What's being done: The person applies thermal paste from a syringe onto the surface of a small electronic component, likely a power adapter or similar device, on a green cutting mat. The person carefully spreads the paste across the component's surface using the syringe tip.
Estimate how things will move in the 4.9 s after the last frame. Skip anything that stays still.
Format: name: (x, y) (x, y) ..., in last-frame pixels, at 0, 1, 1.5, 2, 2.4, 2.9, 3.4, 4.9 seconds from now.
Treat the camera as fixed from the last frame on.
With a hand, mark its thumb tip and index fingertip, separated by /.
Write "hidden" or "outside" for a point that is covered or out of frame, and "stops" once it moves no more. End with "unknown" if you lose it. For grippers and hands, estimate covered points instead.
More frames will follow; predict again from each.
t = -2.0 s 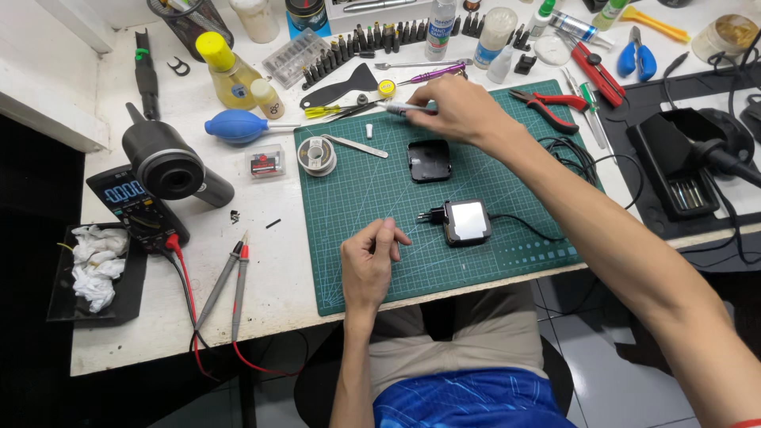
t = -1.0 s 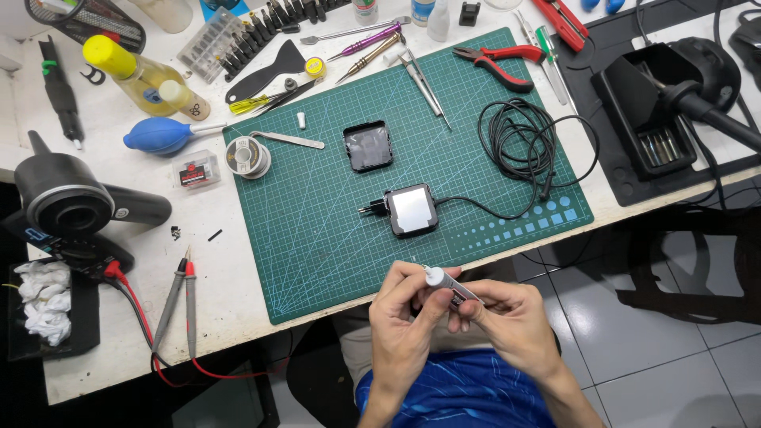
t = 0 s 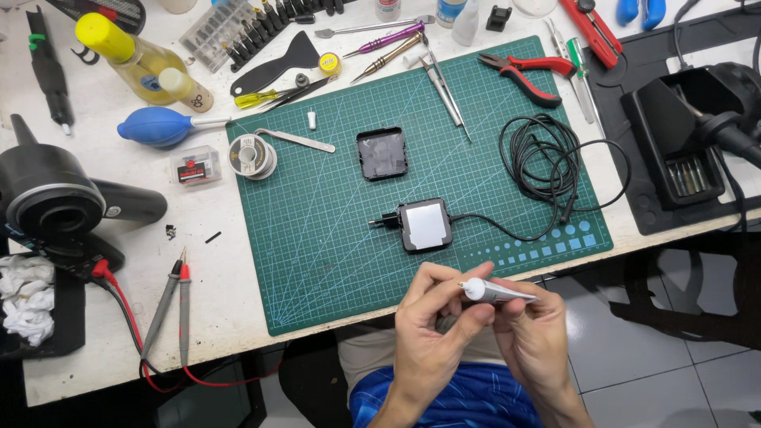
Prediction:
silver glue tube: (493, 292) (492, 322) (501, 317) (531, 275) (546, 207) (490, 149) (479, 143) (519, 181)
left hand: (491, 306)/(484, 263) (426, 310)/(428, 302) (380, 297)/(386, 296) (58, 336)/(69, 345) outside (126, 283)/(57, 284) (460, 243)/(450, 221) (448, 243)/(448, 214)
right hand: (512, 307)/(497, 281) (502, 314)/(504, 309) (501, 312)/(508, 305) (530, 286)/(536, 259) (558, 223)/(551, 197) (492, 148)/(482, 135) (485, 142)/(476, 136) (486, 185)/(475, 187)

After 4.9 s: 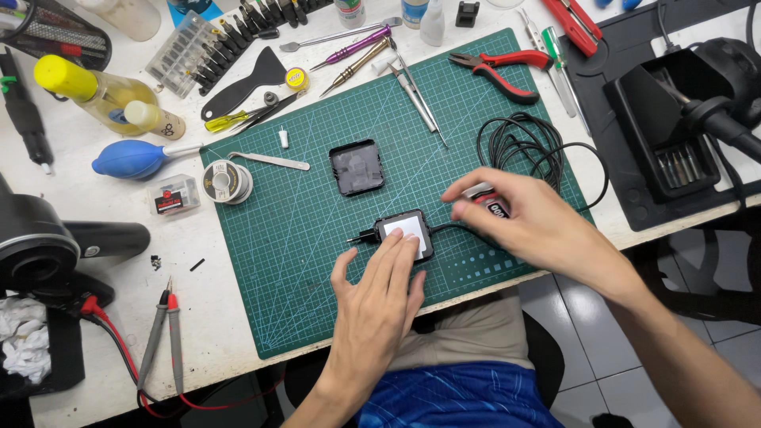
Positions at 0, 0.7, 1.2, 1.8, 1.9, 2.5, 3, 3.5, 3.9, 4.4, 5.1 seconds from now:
silver glue tube: (487, 202) (446, 232) (446, 105) (451, 102) (459, 114) (475, 139) (449, 123) (442, 165) (435, 164) (424, 168) (417, 174)
black power adapter with silver plate and cable: (404, 238) (394, 237) (394, 246) (389, 253) (389, 253) (389, 253) (393, 251) (395, 240) (394, 229) (394, 226) (393, 223)
silver craft knife: (413, 99) (413, 99) (413, 99) (421, 117) (426, 129) (434, 137) (409, 121) (424, 128) stops
left hand: (420, 269)/(417, 242) (398, 290)/(410, 247) (427, 292)/(401, 240) (347, 315)/(330, 275) (349, 314)/(333, 274) (353, 314)/(340, 277) (398, 289)/(394, 265) (396, 245)/(392, 234) (407, 243)/(397, 227) (390, 260)/(390, 225) (389, 257)/(390, 224)
right hand: (453, 209)/(444, 210) (433, 249)/(434, 261) (423, 130)/(438, 121) (416, 125)/(422, 141) (418, 138)/(424, 160) (446, 164)/(457, 167) (410, 139)/(431, 127) (462, 132)/(419, 135) (429, 165)/(422, 160) (416, 171)/(408, 172) (410, 182)/(407, 176)

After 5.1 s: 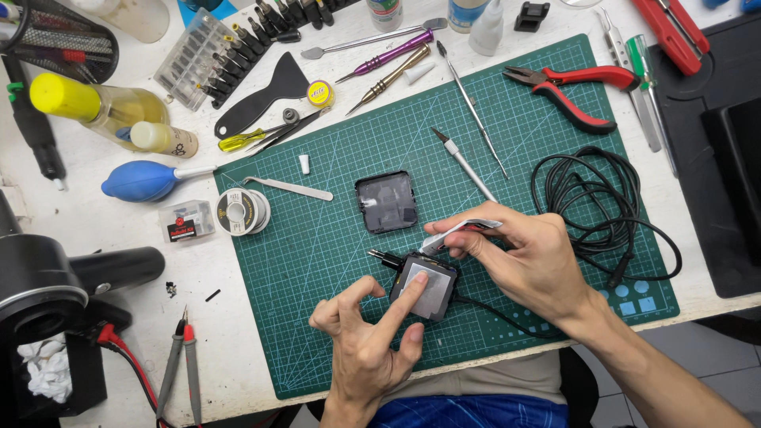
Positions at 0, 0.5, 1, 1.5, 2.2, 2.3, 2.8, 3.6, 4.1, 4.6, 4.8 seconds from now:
silver glue tube: (455, 232) (456, 236) (458, 238) (461, 239) (464, 241) (465, 241) (468, 243) (473, 245) stops
right hand: (447, 241)/(443, 233) (448, 243)/(439, 234) (451, 241)/(438, 235) (450, 245)/(441, 236) (453, 245)/(445, 239) (454, 244)/(446, 239) (456, 246)/(448, 240) (457, 251)/(455, 246) stops

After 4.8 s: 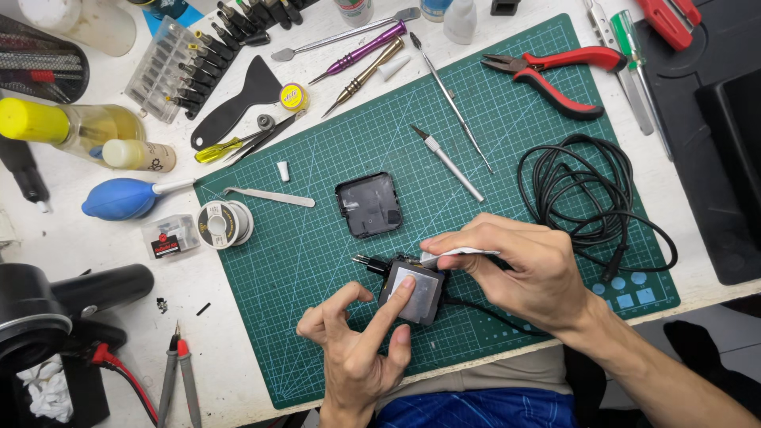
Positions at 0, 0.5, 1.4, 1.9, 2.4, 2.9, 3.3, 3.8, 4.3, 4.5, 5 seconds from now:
silver glue tube: (455, 252) (458, 253) (464, 255) (468, 257) (472, 258) (475, 260) (478, 261) (480, 263) stops
right hand: (442, 256)/(433, 250) (442, 254)/(434, 251) (454, 249)/(443, 255) (459, 248)/(446, 257) (458, 252)/(448, 256) (463, 254)/(451, 258) (467, 255)/(453, 256) (471, 259)/(455, 257) (474, 259)/(457, 260) (476, 259)/(460, 263) (472, 259)/(464, 271)

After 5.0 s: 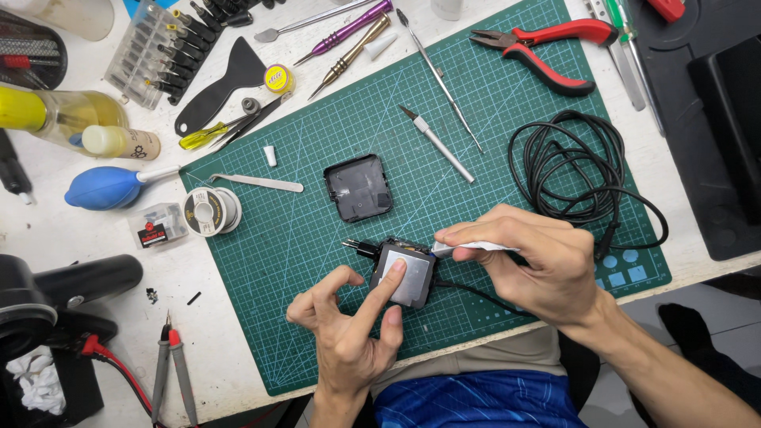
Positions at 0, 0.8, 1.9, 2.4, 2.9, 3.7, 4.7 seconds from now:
silver glue tube: (471, 246) (474, 250) (479, 254) (478, 257) (475, 259) stops
right hand: (462, 238)/(455, 251) (468, 239)/(463, 253) (474, 238)/(464, 252) (476, 241)/(463, 251) (473, 243)/(460, 255) (482, 250)/(453, 262) (483, 248)/(453, 260)

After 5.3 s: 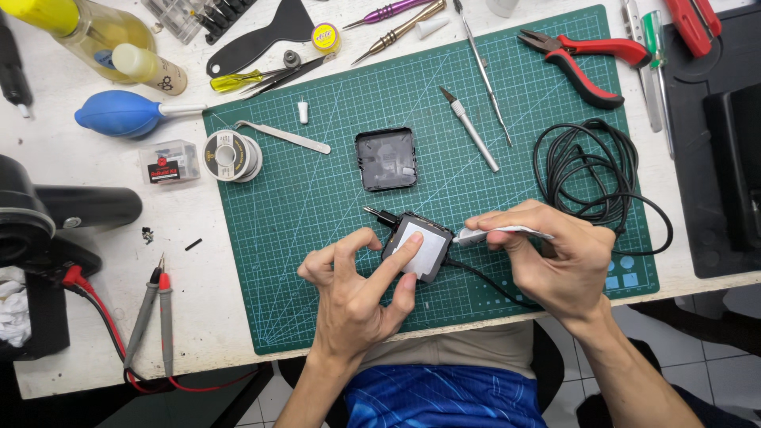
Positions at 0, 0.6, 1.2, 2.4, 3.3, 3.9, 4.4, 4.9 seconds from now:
silver glue tube: (501, 233) (504, 228) (505, 224) (520, 218) (494, 312) (473, 309) stops
black power adapter with silver plate and cable: (417, 247) (418, 247) (419, 248) (418, 252) (405, 267) stops
left hand: (409, 272)/(416, 238) (408, 273)/(416, 239) (407, 272)/(417, 239) (408, 275)/(416, 241) (398, 315)/(410, 276) stops
right hand: (497, 220)/(488, 232) (497, 217)/(490, 228) (496, 215)/(489, 220) (522, 202)/(512, 212) (487, 316)/(499, 300) (464, 309)/(471, 298) (469, 305)/(471, 304) (474, 301)/(473, 305)

